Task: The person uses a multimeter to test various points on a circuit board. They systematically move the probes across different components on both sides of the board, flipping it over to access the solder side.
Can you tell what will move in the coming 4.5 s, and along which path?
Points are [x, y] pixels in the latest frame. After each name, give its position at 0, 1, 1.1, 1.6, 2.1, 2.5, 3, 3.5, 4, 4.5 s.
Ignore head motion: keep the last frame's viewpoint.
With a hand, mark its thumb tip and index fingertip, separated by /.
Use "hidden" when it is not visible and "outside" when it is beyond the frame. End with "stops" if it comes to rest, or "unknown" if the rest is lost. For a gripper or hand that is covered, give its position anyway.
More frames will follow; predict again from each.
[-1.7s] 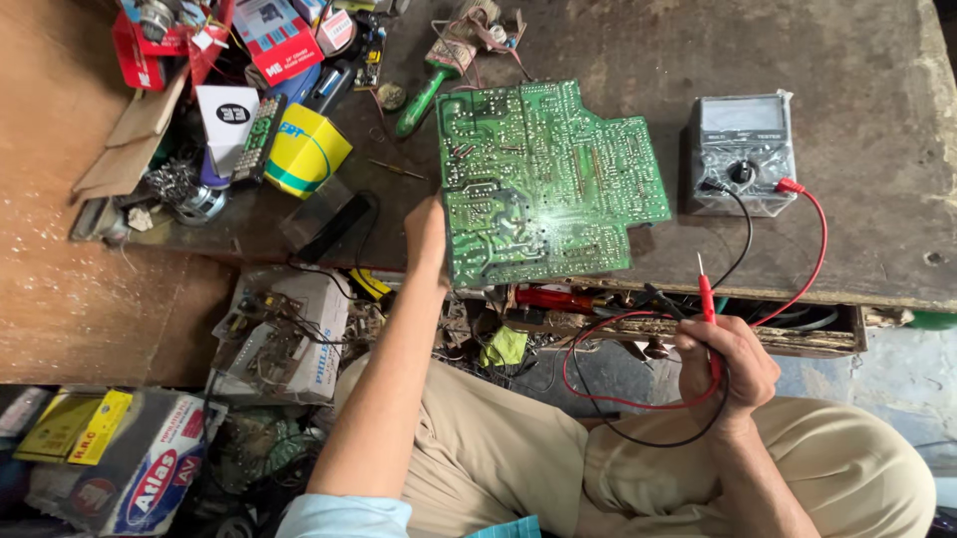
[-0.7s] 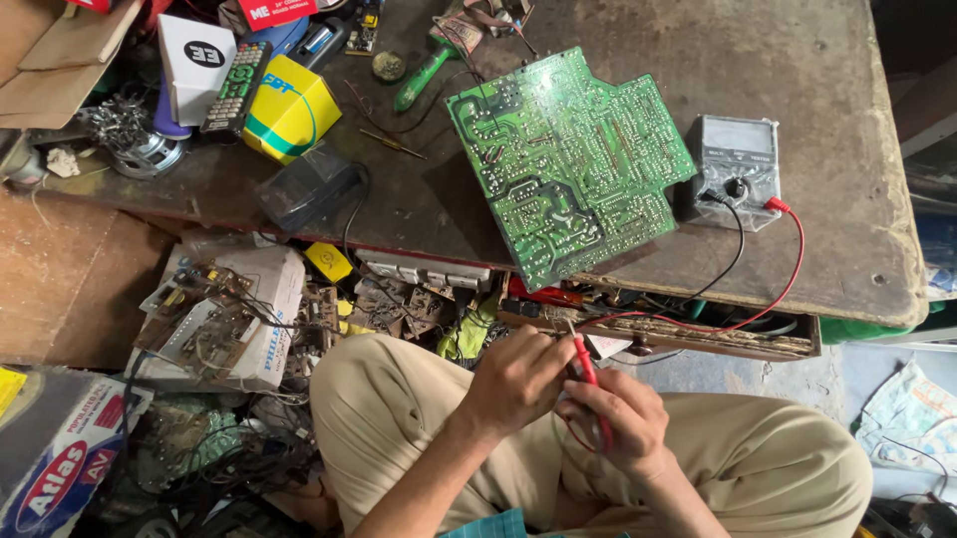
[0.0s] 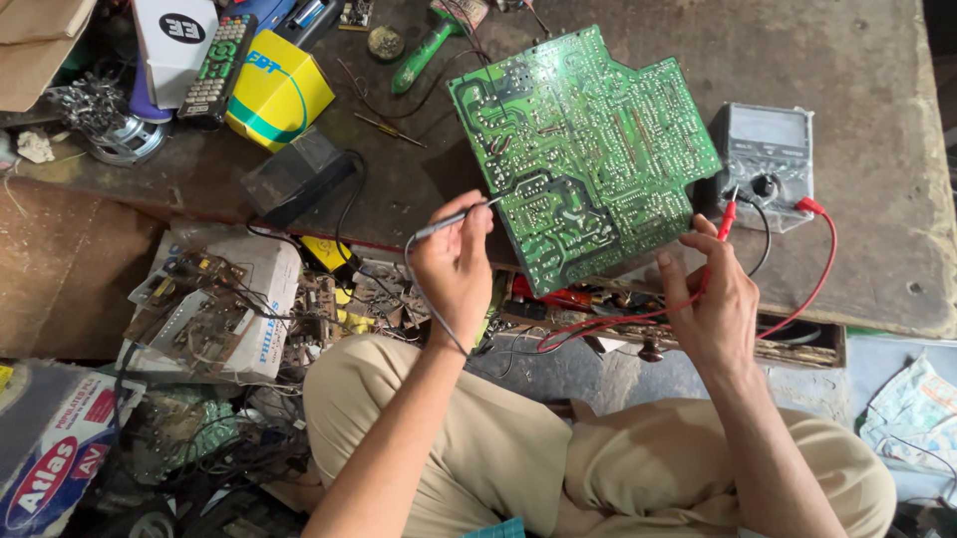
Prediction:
green circuit board: [580, 155] [576, 111] stops
red multimeter probe: [722, 235] [696, 184] [657, 195] [598, 215] [578, 237] [580, 236] [582, 238] [582, 234] [585, 225] [577, 225]
black multimeter probe: [449, 221] [449, 153] [455, 184] [510, 242] [510, 250] [511, 248] [517, 251] [516, 249] [509, 240] [510, 242]
left hand: [480, 212]/[479, 198] [480, 145]/[472, 137] [483, 170]/[474, 158] [532, 223]/[515, 218] [532, 228]/[518, 224] [533, 229]/[521, 225] [538, 231]/[528, 228] [537, 227]/[526, 225] [532, 220]/[520, 215] [532, 222]/[522, 216]
right hand: [668, 261]/[692, 240] [642, 216]/[655, 200] [638, 214]/[626, 202] [600, 219]/[594, 206] [572, 233]/[580, 230] [572, 231]/[578, 227] [573, 235]/[579, 231] [580, 235]/[581, 227] [579, 221]/[583, 211] [570, 224]/[572, 215]

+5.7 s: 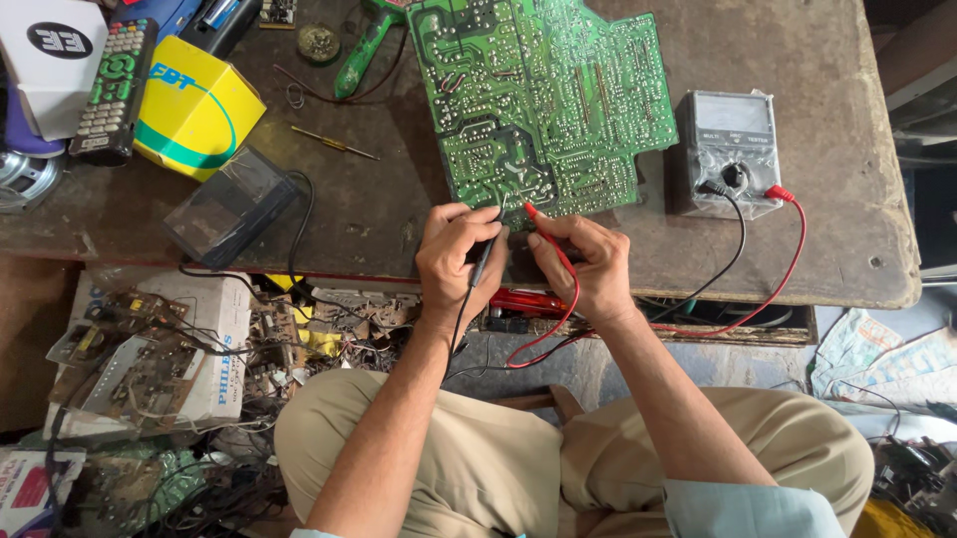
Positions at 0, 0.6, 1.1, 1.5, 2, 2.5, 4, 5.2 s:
red multimeter probe: [544, 229] [543, 228] [544, 225] [565, 214] [581, 214] [571, 200] [566, 211] [576, 202]
black multimeter probe: [484, 256] [484, 253] [485, 253] [468, 232] [456, 153] [494, 179] [495, 190] [487, 196]
left hand: [504, 231]/[495, 227] [504, 228]/[494, 222] [503, 229]/[494, 222] [493, 201]/[481, 200] [482, 131]/[463, 115] [519, 165]/[507, 161] [522, 179]/[514, 175] [515, 185]/[507, 181]
right hand: [535, 237]/[539, 221] [534, 235]/[537, 218] [536, 234]/[539, 217] [562, 217]/[562, 204] [576, 217]/[578, 208] [562, 196]/[569, 194] [555, 216]/[560, 202] [568, 200]/[570, 188]

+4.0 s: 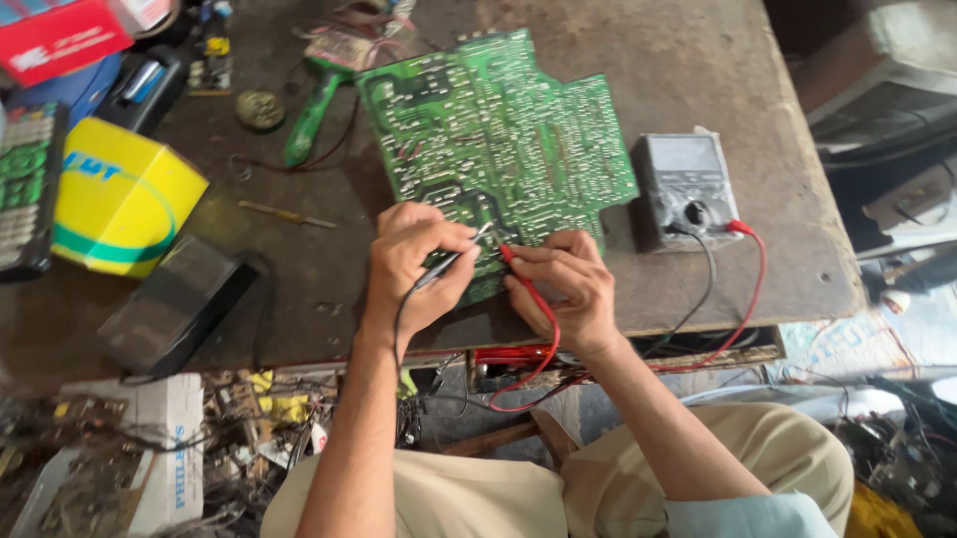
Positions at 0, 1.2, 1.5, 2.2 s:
right hand: [511, 279]/[515, 267] [523, 262]/[524, 252] [512, 279]/[511, 271] [520, 265]/[521, 255]

